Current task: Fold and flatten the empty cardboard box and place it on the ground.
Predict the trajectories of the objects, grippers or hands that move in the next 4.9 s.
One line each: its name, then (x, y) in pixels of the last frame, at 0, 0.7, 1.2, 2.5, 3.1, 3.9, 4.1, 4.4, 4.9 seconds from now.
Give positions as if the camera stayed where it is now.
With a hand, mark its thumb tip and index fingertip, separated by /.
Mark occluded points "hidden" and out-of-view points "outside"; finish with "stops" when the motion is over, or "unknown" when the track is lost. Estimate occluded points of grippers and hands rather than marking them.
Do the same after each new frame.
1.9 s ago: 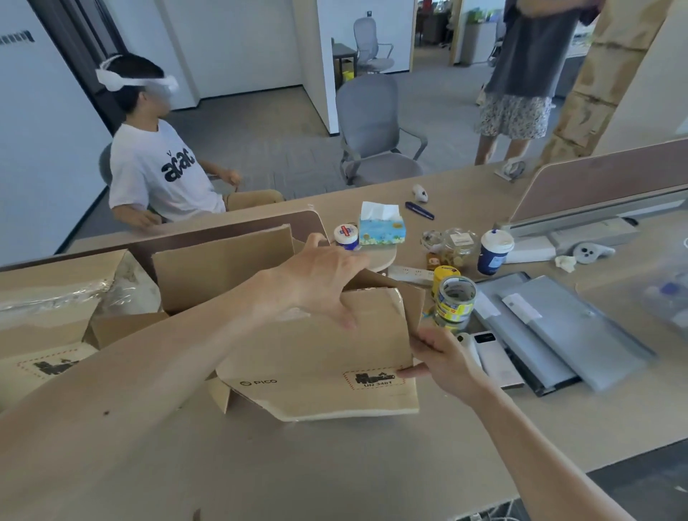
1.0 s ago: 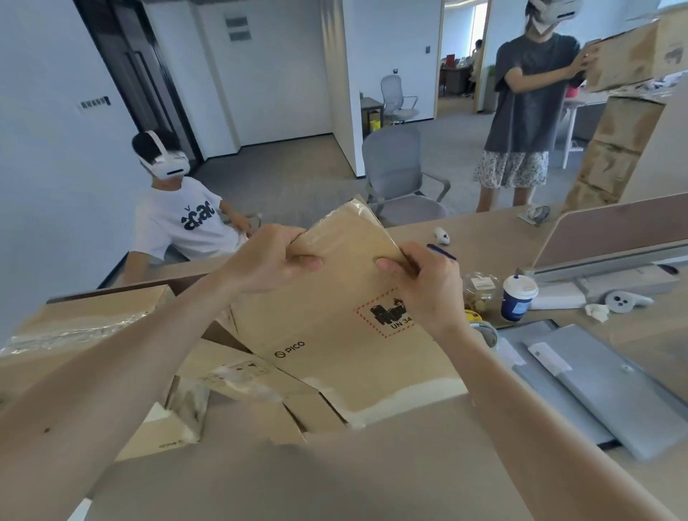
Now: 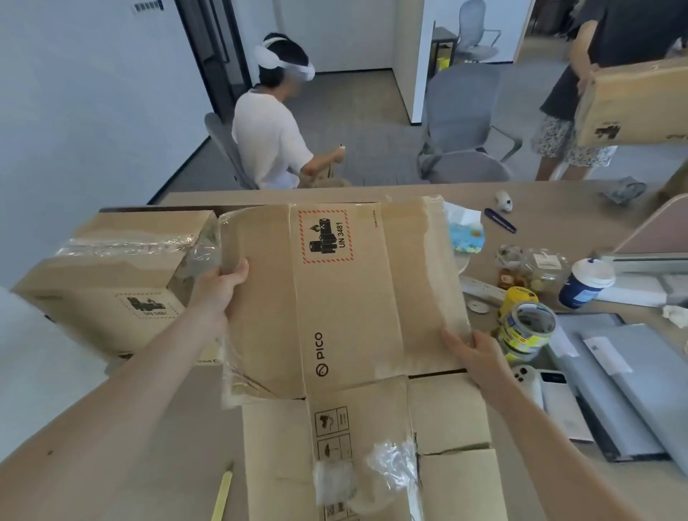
empty flattened cardboard box: (353, 365) (355, 413) (348, 424) (350, 422) (348, 413) (351, 405) (349, 406) (349, 404) (348, 397)
left hand: (251, 258)/(251, 261) (279, 328)/(278, 333) (277, 349)/(271, 349) (310, 356)/(302, 337) (327, 390)/(315, 371) (319, 419)/(313, 396) (328, 452)/(314, 425) (328, 457)/(314, 427) (330, 445)/(316, 421)
right hand: (438, 329)/(442, 338) (420, 380)/(427, 380) (417, 388)/(429, 371) (374, 348)/(379, 322) (371, 385)/(386, 364) (391, 404)/(391, 383) (395, 453)/(404, 428) (397, 458)/(406, 431) (395, 448)/(403, 421)

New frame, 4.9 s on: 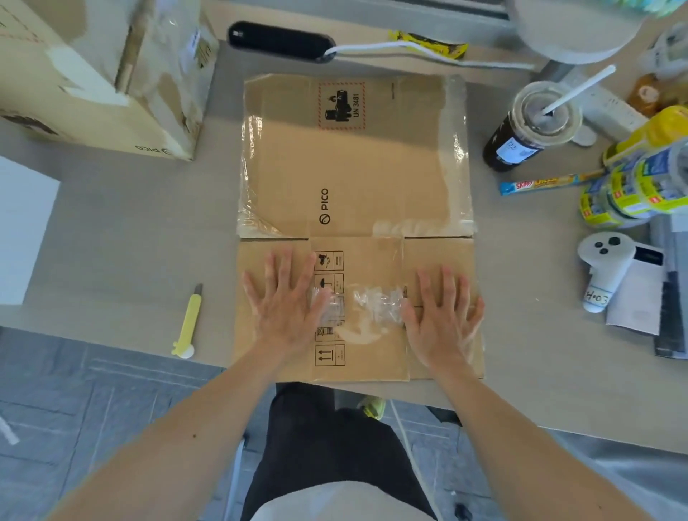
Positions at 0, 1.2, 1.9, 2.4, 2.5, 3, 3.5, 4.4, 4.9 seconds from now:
empty flattened cardboard box: (357, 232) (362, 246) (338, 316) hidden hidden hidden hidden outside outside
left hand: (325, 287)/(309, 253) (260, 191)/(256, 198) (4, 258)/(47, 235) unknown
right hand: (407, 300)/(424, 270) (460, 213)/(467, 226) (576, 228)/(590, 270) unknown

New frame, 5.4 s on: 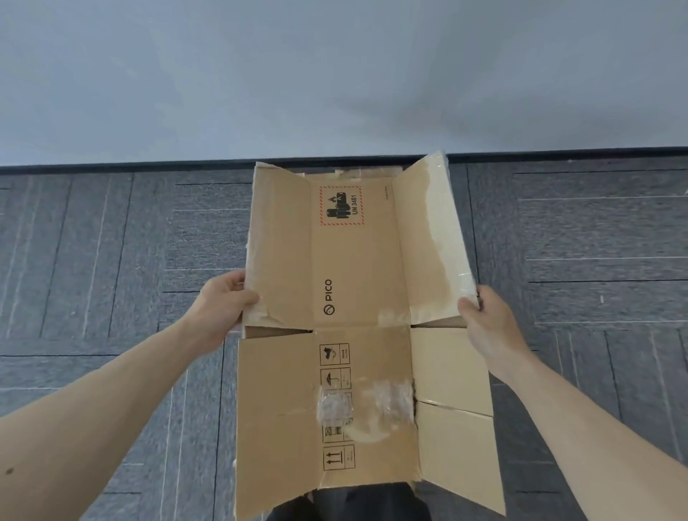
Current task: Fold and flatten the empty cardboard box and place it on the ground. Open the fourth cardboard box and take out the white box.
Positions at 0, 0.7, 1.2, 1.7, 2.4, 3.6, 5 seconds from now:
empty flattened cardboard box: (363, 327) (352, 279) (361, 284) stops
left hand: (254, 302)/(268, 286) (281, 263)/(280, 251) (284, 256)/(285, 233) unknown
right hand: (463, 300)/(460, 309) (415, 264)/(407, 255) (422, 268)/(430, 248) unknown

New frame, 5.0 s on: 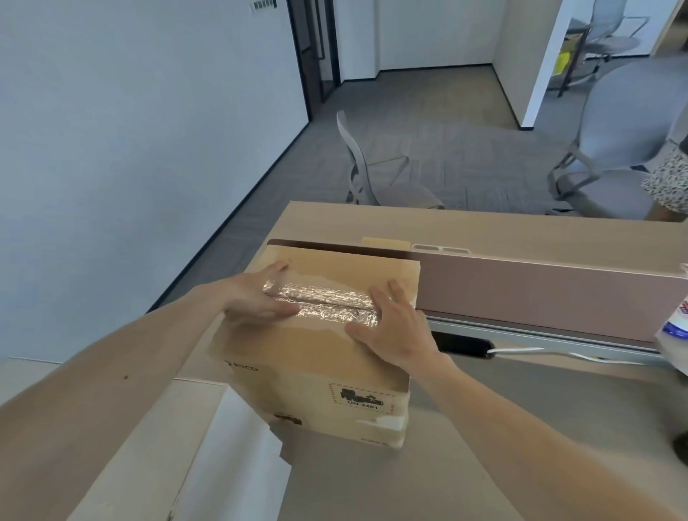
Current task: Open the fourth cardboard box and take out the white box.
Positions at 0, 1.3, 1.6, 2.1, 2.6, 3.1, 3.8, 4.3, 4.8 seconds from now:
taped brown cardboard box: (328, 328) outside outside outside outside outside outside outside outside
left hand: (301, 308)/(285, 260) outside/(579, 499) outside outside outside outside outside outside outside
right hand: (348, 322)/(369, 289) outside outside outside outside outside outside outside outside

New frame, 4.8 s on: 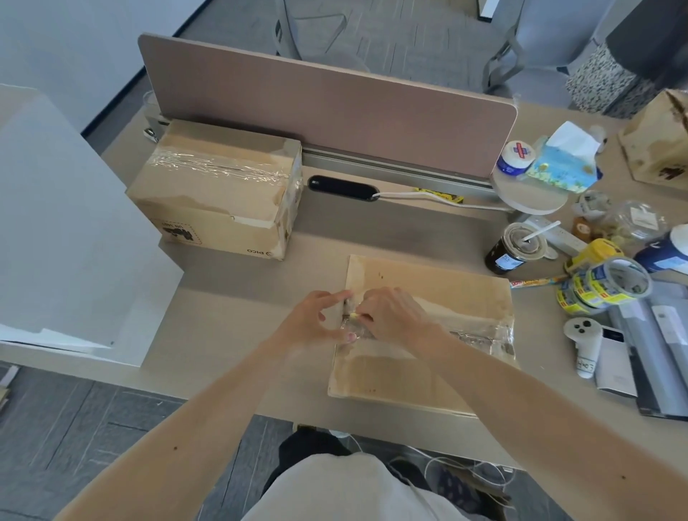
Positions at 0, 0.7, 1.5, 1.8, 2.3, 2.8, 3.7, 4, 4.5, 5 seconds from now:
yellow utility knife: (360, 317) (371, 318) (405, 326) (422, 329) (440, 331) (457, 334) (503, 341) (513, 344) (520, 346) (513, 343)
left hand: (355, 334)/(352, 289) (354, 335)/(353, 290) (374, 337)/(363, 282) (383, 329)/(393, 287) (402, 340)/(397, 289) (412, 345)/(412, 293) (461, 351)/(456, 301) (456, 351)/(455, 303) stops
right hand: (359, 309)/(367, 319) (370, 310)/(381, 319) (406, 320)/(414, 327) (425, 323)/(428, 328) (441, 323)/(443, 323) (455, 326)/(457, 329) (506, 335)/(498, 333) (508, 337)/(507, 336) (520, 335)/(515, 338) (511, 335)/(505, 338)

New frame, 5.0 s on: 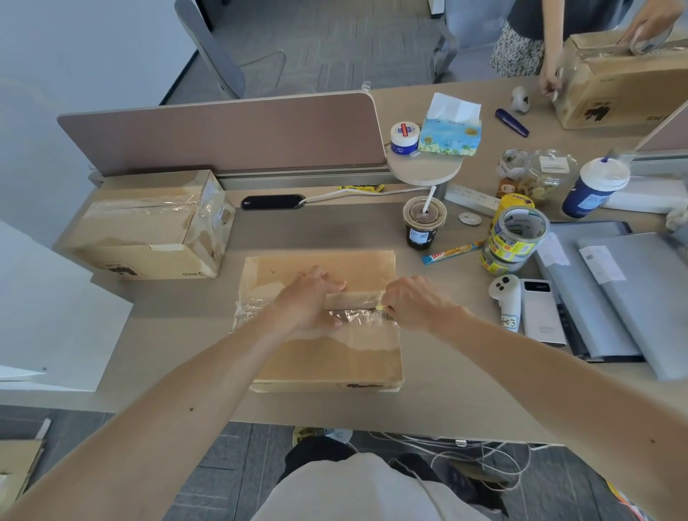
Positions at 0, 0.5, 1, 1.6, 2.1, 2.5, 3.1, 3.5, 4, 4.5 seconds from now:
taped brown cardboard box: (319, 319) (319, 320) (320, 319) (325, 318) (325, 318) (325, 318) (324, 321) (324, 321) (319, 323) (297, 320)
yellow utility knife: (383, 307) (402, 308) (434, 309) (410, 305) (404, 305) (404, 317) (404, 335) (403, 346) (410, 326) (292, 298)
left hand: (341, 325)/(343, 282) (338, 324)/(342, 282) (351, 314)/(343, 289) (374, 323)/(370, 265) (357, 314)/(373, 267) (357, 315)/(371, 267) (354, 317)/(372, 267) (354, 317)/(372, 267) (351, 317)/(366, 273) (290, 294)/(297, 307)
right hand: (390, 301)/(391, 305) (410, 301)/(409, 305) (444, 306)/(449, 318) (415, 307)/(408, 307) (411, 310)/(401, 313) (416, 322)/(408, 336) (414, 341)/(412, 362) (413, 352)/(416, 378) (414, 332)/(409, 345) (293, 287)/(288, 311)

